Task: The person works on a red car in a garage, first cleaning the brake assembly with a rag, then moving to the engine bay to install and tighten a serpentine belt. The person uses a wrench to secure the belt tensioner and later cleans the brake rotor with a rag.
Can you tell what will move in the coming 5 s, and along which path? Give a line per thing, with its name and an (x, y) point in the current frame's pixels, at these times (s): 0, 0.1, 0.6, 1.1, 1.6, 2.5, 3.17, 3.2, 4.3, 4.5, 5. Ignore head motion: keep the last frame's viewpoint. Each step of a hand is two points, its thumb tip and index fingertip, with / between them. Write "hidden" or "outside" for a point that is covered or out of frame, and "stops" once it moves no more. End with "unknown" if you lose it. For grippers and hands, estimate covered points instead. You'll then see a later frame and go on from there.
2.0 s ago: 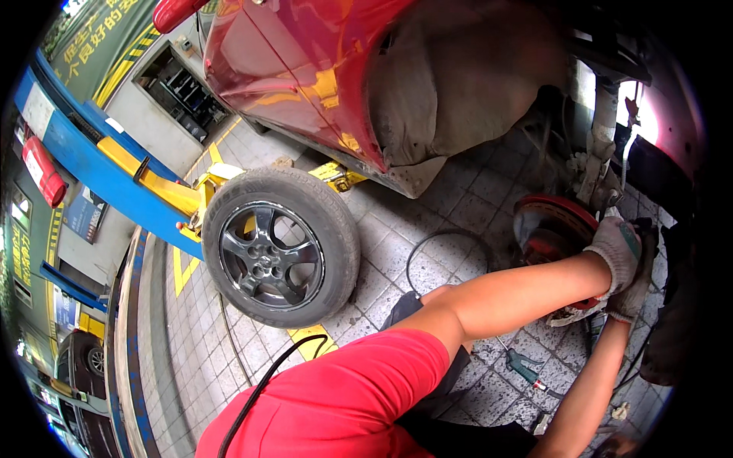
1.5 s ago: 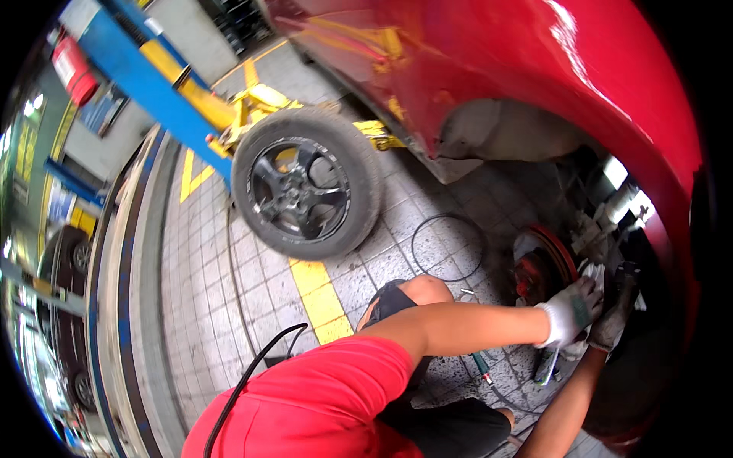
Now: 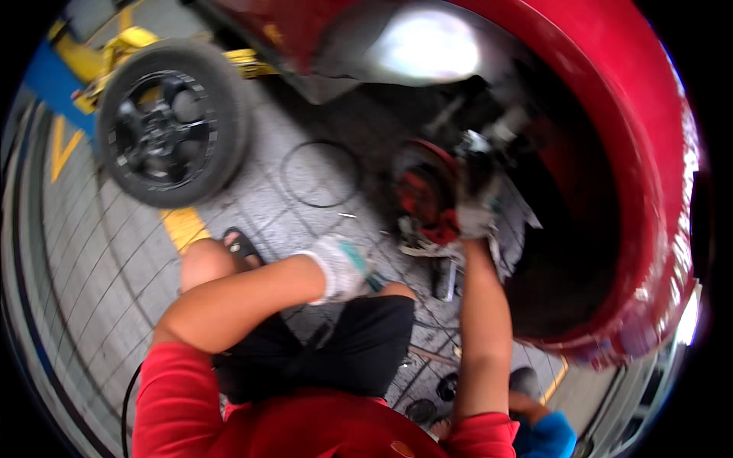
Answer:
left hand: (363, 289)/(364, 263) (365, 294)/(368, 269) (358, 294)/(361, 269) (361, 291)/(363, 267) (363, 295)/(367, 270) (356, 291)/(362, 266) (355, 292)/(359, 267) (355, 291)/(359, 266) (345, 284)/(347, 258) (350, 276)/(344, 252) (360, 204)/(363, 170)
right hand: (460, 169)/(490, 155) (467, 170)/(492, 157) (461, 169)/(483, 158) (461, 169)/(483, 156) (462, 172)/(485, 159) (464, 171)/(483, 161) (457, 174)/(484, 157) (458, 174)/(484, 156) (469, 174)/(479, 168) (460, 171)/(485, 159) (459, 171)/(486, 155)

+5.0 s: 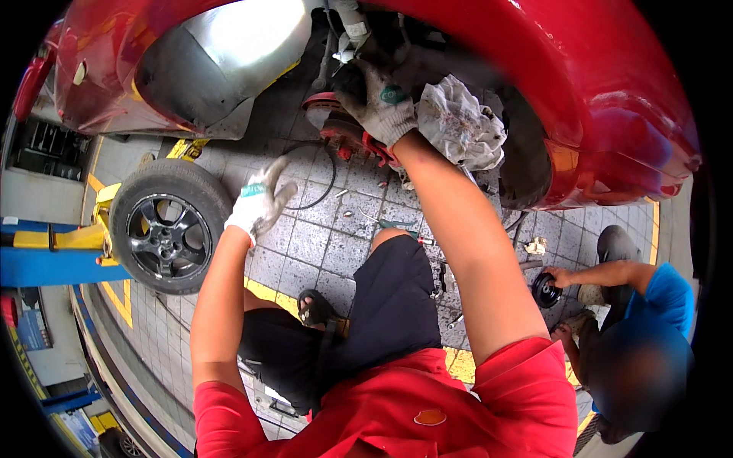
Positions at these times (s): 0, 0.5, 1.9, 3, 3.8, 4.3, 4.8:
black headlamp work light: (348, 80) (355, 71) (415, 391) (440, 388) (404, 365) (387, 367) (396, 365)
left hand: (293, 187)/(282, 160) (338, 81)/(335, 66) (317, 72)/(315, 56) (340, 86)/(339, 77) (290, 66)/(290, 52) (310, 61)/(308, 48) (313, 67)/(309, 54)
right hand: (341, 94)/(355, 60) (340, 85)/(357, 57) (399, 398)/(435, 390) (436, 398)/(468, 384) (393, 382)/(417, 356) (373, 380)/(403, 357) (382, 378)/(412, 355)

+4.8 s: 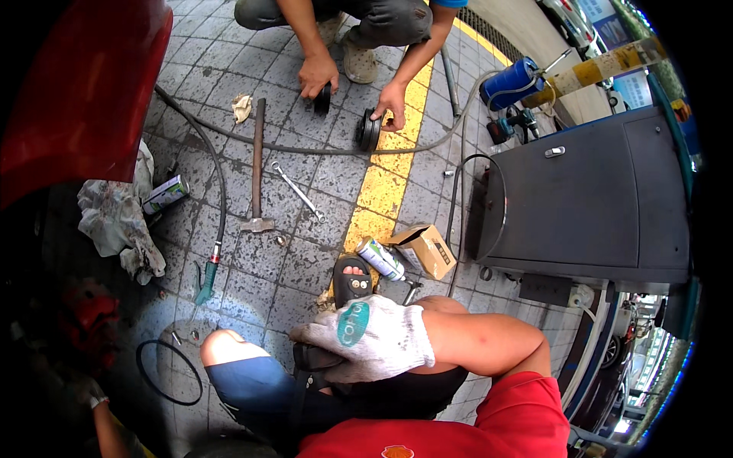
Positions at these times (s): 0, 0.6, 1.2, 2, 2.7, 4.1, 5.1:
black headlamp work light: (313, 354) (310, 356) (288, 242) (248, 331) (249, 281) (166, 299) (226, 259)
black crankshaft pulley with holes: (368, 131) (368, 131) (368, 131) (368, 131) (368, 131) (362, 138) (297, 170)
left hand: (66, 356)/(58, 356) (66, 360)/(59, 361) (67, 345)/(60, 346) (69, 340)/(61, 337) (83, 343)/(70, 337) (159, 291)/(160, 268) (256, 297)/(180, 231)
right hand: (332, 374)/(301, 330) (333, 375)/(302, 336) (296, 267)/(296, 247) (263, 351)/(238, 312) (253, 307)/(248, 252) (354, 146)/(369, 148) (343, 155)/(298, 132)

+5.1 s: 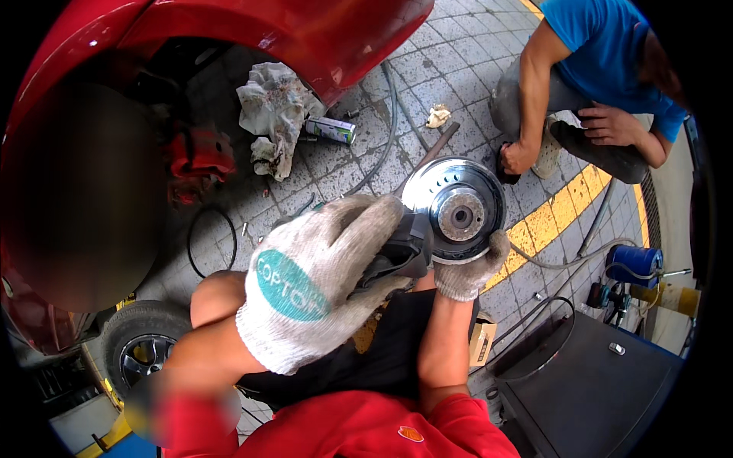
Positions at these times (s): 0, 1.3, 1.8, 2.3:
black headlamp work light: (401, 246) (383, 229) (387, 237) (411, 265)
left hand: (391, 281)/(390, 204) (376, 262)/(371, 200) (395, 275)/(378, 214) (416, 306)/(412, 238)
right hand: (499, 234)/(481, 189) (492, 233)/(480, 200) (492, 236)/(484, 205) (510, 238)/(491, 206)

